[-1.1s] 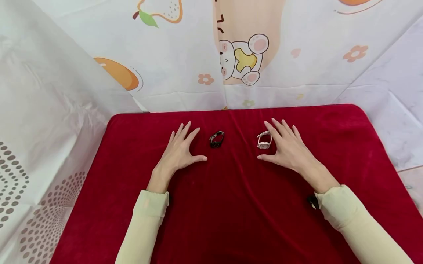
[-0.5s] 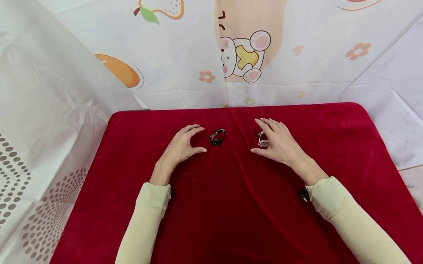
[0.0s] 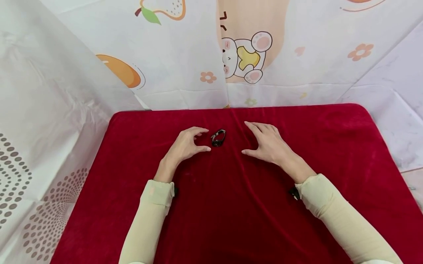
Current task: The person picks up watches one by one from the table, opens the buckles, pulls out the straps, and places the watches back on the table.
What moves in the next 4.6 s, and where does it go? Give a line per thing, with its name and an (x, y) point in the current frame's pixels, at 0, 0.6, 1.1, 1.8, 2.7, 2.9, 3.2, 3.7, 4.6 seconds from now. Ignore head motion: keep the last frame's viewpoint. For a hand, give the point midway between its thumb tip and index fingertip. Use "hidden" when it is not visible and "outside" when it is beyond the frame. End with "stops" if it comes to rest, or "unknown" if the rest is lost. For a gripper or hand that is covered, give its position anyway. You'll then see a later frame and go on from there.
right hand: (243, 137) (235, 137) (230, 136) (226, 136) (222, 135) stops

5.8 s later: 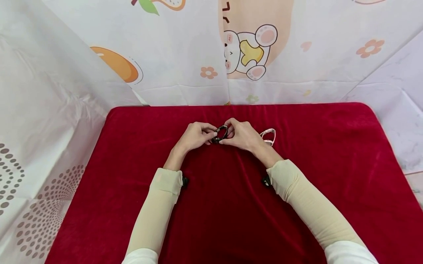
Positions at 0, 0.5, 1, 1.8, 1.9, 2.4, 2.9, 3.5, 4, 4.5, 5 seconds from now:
right hand: (221, 135) (220, 134) (220, 131) (221, 132) (221, 132) (223, 132) (224, 131) stops

